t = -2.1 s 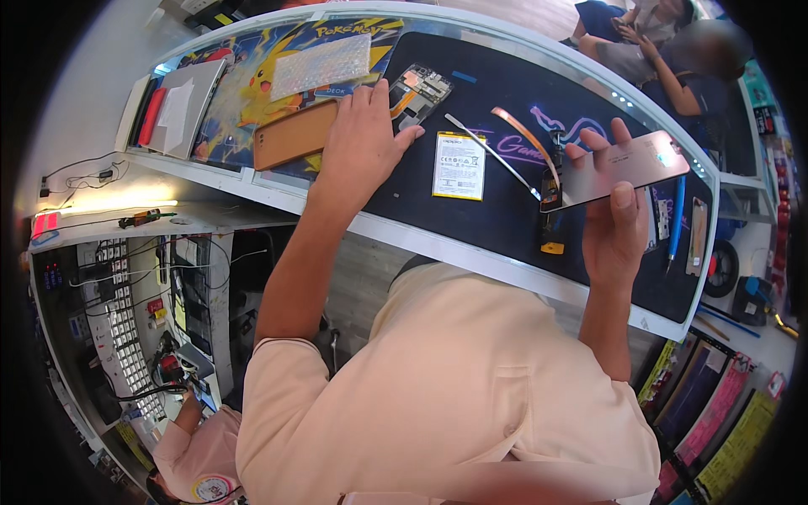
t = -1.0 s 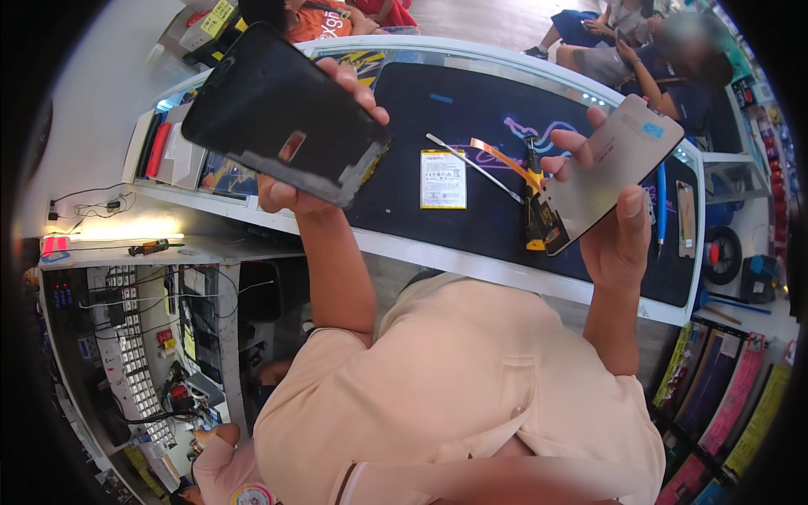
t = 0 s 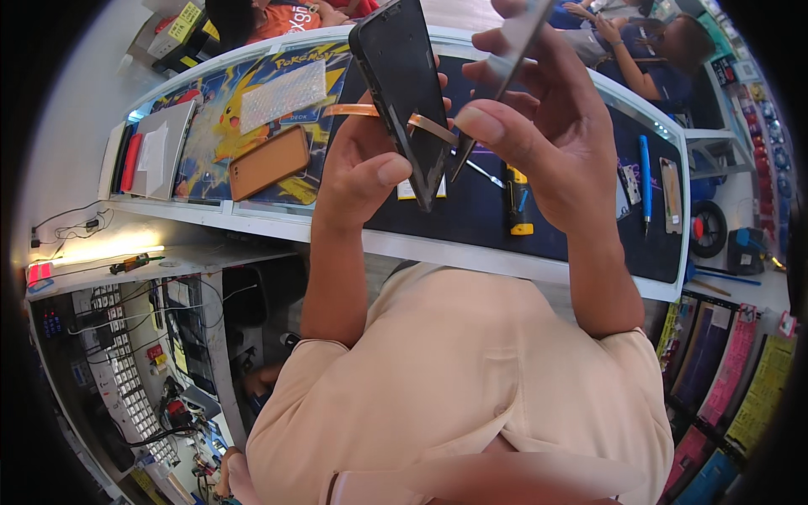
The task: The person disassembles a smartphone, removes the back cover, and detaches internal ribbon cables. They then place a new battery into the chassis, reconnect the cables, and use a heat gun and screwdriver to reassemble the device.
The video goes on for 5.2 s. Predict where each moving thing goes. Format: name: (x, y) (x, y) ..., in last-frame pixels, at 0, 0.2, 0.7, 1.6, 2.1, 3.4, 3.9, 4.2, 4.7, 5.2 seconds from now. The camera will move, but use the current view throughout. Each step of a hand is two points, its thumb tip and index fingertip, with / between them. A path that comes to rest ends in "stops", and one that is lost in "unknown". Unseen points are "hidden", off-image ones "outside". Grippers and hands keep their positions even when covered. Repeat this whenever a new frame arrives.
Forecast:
black smartphone chassis: (404, 95) (418, 93) (429, 102) (432, 111) (440, 110) (489, 126) (479, 149) (471, 148) (465, 152) (461, 155)
phone display panel with orange ribbon cable: (502, 69) (459, 90) (444, 92) (441, 108) (443, 110) (489, 126) (479, 149) (471, 148) (465, 152) (461, 155)
left hand: (398, 166)/(417, 72) (416, 157)/(432, 81) (415, 139)/(437, 91) (431, 144)/(463, 101) (400, 144)/(468, 93) (479, 139)/(465, 112) (461, 119)/(474, 92) (432, 99)/(462, 92) (493, 127)/(472, 96) (468, 117)/(458, 87)
right hand: (462, 115)/(503, 8) (425, 123)/(482, 4) (432, 127)/(473, 43) (458, 123)/(448, 63) (472, 141)/(498, 65) (512, 143)/(501, 111) (495, 185)/(493, 136) (486, 183)/(485, 134) (480, 183)/(481, 138) (478, 186)/(478, 138)

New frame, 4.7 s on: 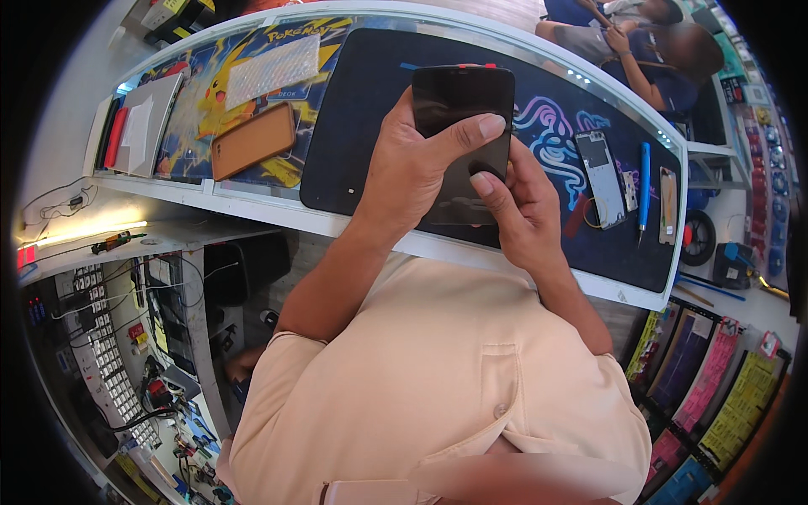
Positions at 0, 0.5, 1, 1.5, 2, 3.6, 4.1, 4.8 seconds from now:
black smartphone chassis: (463, 144) (459, 147) (461, 150) (462, 145) (457, 146) (513, 115) (393, 98) (406, 126)
phone display panel with orange ribbon cable: (463, 144) (459, 147) (461, 150) (462, 145) (457, 146) (513, 115) hidden hidden
left hand: (498, 121)/(477, 85) (472, 108)/(462, 73) (445, 101)/(445, 68) (447, 99)/(446, 83) (392, 82)/(429, 76) (483, 155)/(433, 80) (364, 118)/(386, 68) (328, 113)/(426, 78)
right hand: (476, 178)/(481, 130) (474, 181)/(478, 129) (476, 182)/(481, 128) (477, 174)/(480, 124) (469, 177)/(478, 125) (521, 152)/(532, 99) (426, 174)/(401, 111) (448, 104)/(437, 83)

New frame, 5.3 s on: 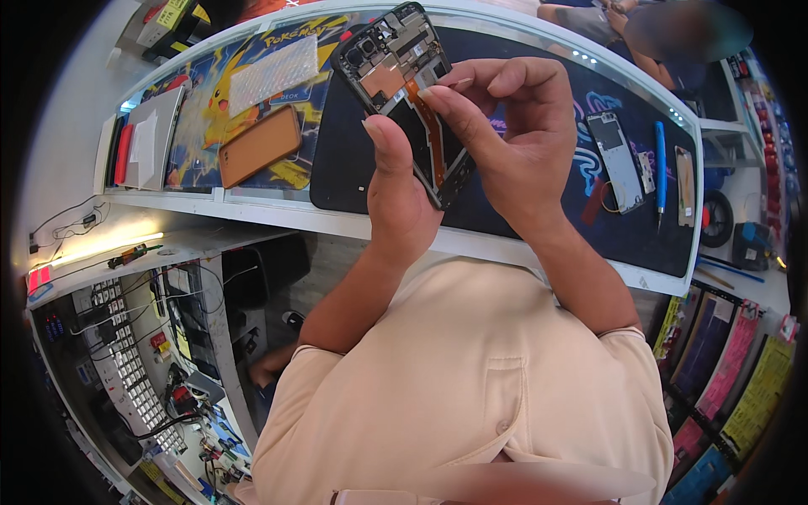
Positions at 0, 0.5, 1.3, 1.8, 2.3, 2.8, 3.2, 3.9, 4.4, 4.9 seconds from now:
black smartphone chassis: (410, 106) (420, 89) (441, 99) (439, 104) (440, 104) (432, 101) (445, 123) (472, 143) (476, 143) (481, 143)
left hand: (354, 127)/(439, 72) (402, 136)/(417, 63) (421, 150)/(447, 81) (415, 148)/(446, 84) (424, 151)/(445, 84) (407, 132)/(451, 80) (365, 97)/(464, 79) (406, 108)/(489, 102) (401, 112)/(489, 108) (424, 120)/(492, 111)
right hand: (440, 107)/(483, 72) (452, 98)/(459, 69) (468, 103)/(472, 84) (467, 108)/(468, 79) (464, 107)/(468, 81) (464, 109)/(454, 83) (513, 118)/(481, 84) (525, 173)/(520, 140) (515, 159)/(519, 128) (506, 149)/(519, 132)

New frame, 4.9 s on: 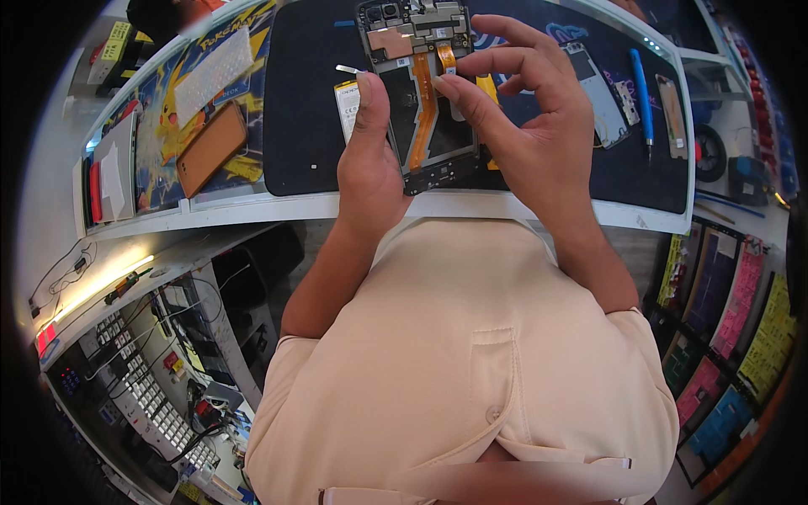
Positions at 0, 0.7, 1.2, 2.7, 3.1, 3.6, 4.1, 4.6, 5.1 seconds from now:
black smartphone chassis: (422, 91) (439, 89) (444, 88) (454, 91) (458, 97) (462, 107) (460, 104) (452, 90) (455, 58)
left hand: (349, 79)/(431, 55) (357, 60)/(455, 42) (459, 87)/(462, 70) (473, 74)/(482, 73) (486, 87)/(467, 78) (480, 90)/(475, 89) (478, 89)/(473, 85) (448, 74)/(425, 35) (464, 87)/(452, 50)
right hand: (451, 91)/(464, 71) (475, 59)/(493, 26) (495, 15)/(470, 25) (507, 27)/(490, 34) (485, 49)/(480, 18) (487, 54)/(470, 11) (486, 50)/(473, 10) (495, 41)/(484, 9) (508, 32)/(512, 5)

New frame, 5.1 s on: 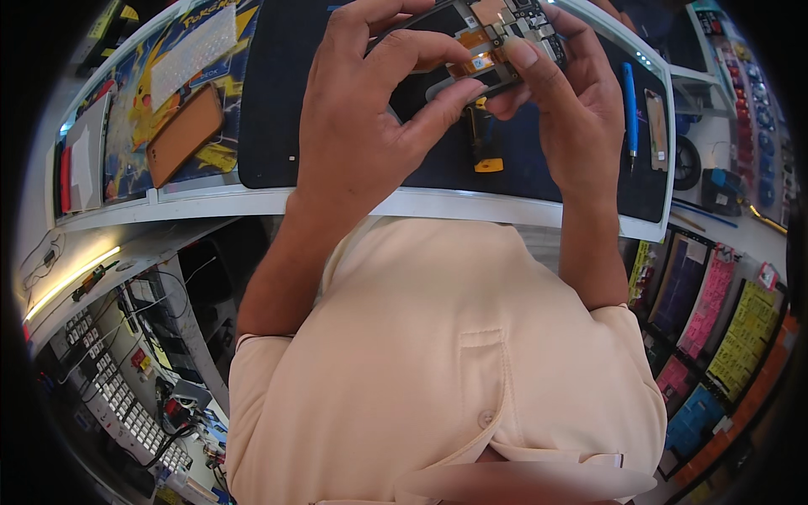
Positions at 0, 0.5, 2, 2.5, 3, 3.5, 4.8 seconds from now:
black smartphone chassis: (461, 56) (467, 66) (458, 80) (463, 82) (460, 90) (453, 95) (429, 91)
left hand: (466, 86)/(462, 46) (466, 79)/(464, 34) (484, 87)/(476, 66) (502, 73)/(501, 60) (508, 81)/(505, 63) (492, 75)/(501, 66) (432, 57)/(428, 29)
right hand: (522, 36)/(523, 8) (524, 49)/(529, 19) (509, 51)/(513, 8) (516, 48)/(518, 5) (513, 53)/(506, 12) (508, 56)/(496, 14) (466, 100)/(464, 37)

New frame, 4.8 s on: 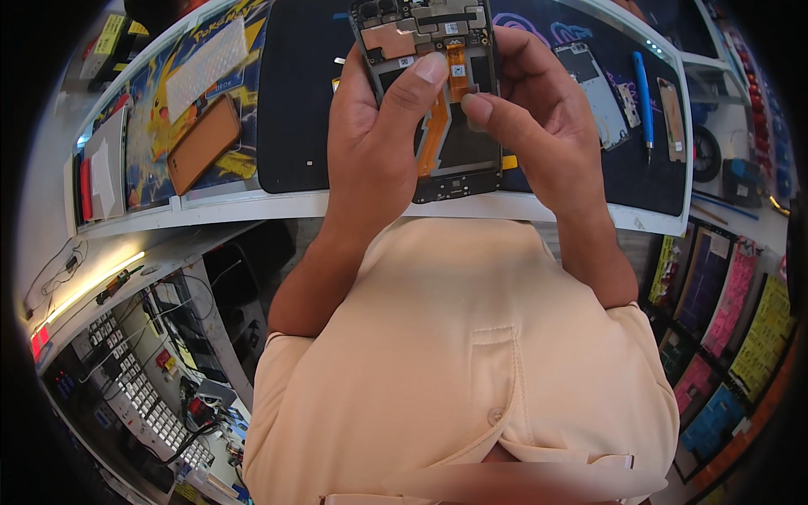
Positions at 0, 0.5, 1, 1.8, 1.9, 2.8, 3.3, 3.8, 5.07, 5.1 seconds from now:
black smartphone chassis: (433, 93) (436, 97) (431, 97) (432, 104) (433, 108) (412, 106) (408, 102) (389, 92) (415, 105) (416, 102)
left hand: (431, 60)/(427, 32) (438, 72)/(432, 42) (428, 78)/(424, 43) (421, 53)/(416, 23) (413, 54)/(412, 25) (420, 71)/(408, 43) (411, 80)/(399, 40) (386, 55)/(384, 30) (405, 73)/(417, 50) (409, 70)/(422, 50)
right hand: (469, 99)/(463, 37) (472, 81)/(467, 48) (461, 74)/(462, 49) (494, 64)/(448, 55) (498, 61)/(448, 54) (462, 74)/(468, 6) (452, 85)/(460, 7) (435, 112)/(436, 56) (446, 117)/(453, 47) (445, 114)/(456, 43)

